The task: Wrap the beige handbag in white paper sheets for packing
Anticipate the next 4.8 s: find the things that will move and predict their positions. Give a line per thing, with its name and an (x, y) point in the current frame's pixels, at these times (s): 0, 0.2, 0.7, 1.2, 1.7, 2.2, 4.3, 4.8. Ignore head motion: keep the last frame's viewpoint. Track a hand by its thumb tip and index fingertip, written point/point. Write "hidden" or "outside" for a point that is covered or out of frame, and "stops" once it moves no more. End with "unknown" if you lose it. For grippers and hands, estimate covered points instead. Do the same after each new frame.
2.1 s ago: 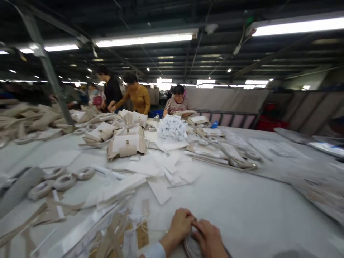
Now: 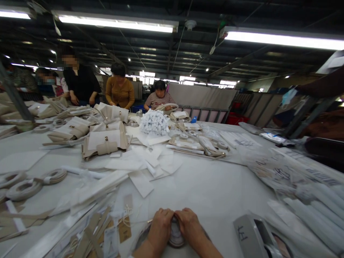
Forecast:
left hand: (170, 217)/(175, 220) (170, 217)/(174, 220) (168, 216)/(173, 214) (168, 217)/(173, 216) (169, 217)/(168, 214) (169, 221)/(168, 221) (168, 216)/(168, 209) (168, 215)/(172, 217)
right hand: (180, 216)/(176, 221) (179, 215)/(176, 219) (180, 224)/(174, 222) (177, 216)/(174, 218) (177, 217)/(174, 216) outside (176, 212)/(173, 221) (172, 211)/(172, 220)

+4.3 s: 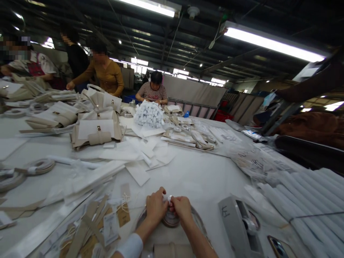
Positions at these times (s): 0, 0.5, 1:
left hand: (165, 200)/(165, 194) (166, 199)/(169, 201) (166, 200)/(169, 199)

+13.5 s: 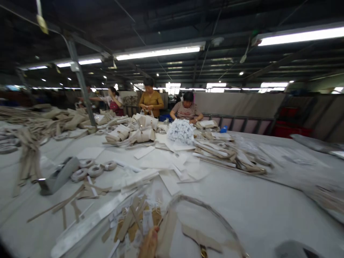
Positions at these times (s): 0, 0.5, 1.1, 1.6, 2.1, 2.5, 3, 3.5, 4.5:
beige handbag with gold clasp: (193, 240) (193, 254) outside outside outside outside outside outside outside

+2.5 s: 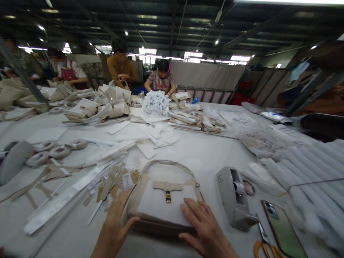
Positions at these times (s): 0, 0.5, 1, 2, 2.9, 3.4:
beige handbag with gold clasp: (166, 203) (166, 207) (165, 210) (166, 204) stops
left hand: (134, 214)/(128, 193) (159, 243)/(163, 210) (160, 252)/(162, 212) (176, 231)/(173, 197) (174, 237)/(170, 197) (169, 238)/(168, 199)
right hand: (185, 230)/(182, 208) (178, 234)/(173, 210) (174, 228)/(172, 216) (167, 213)/(162, 204) (170, 210)/(168, 199) (169, 211)/(166, 199)

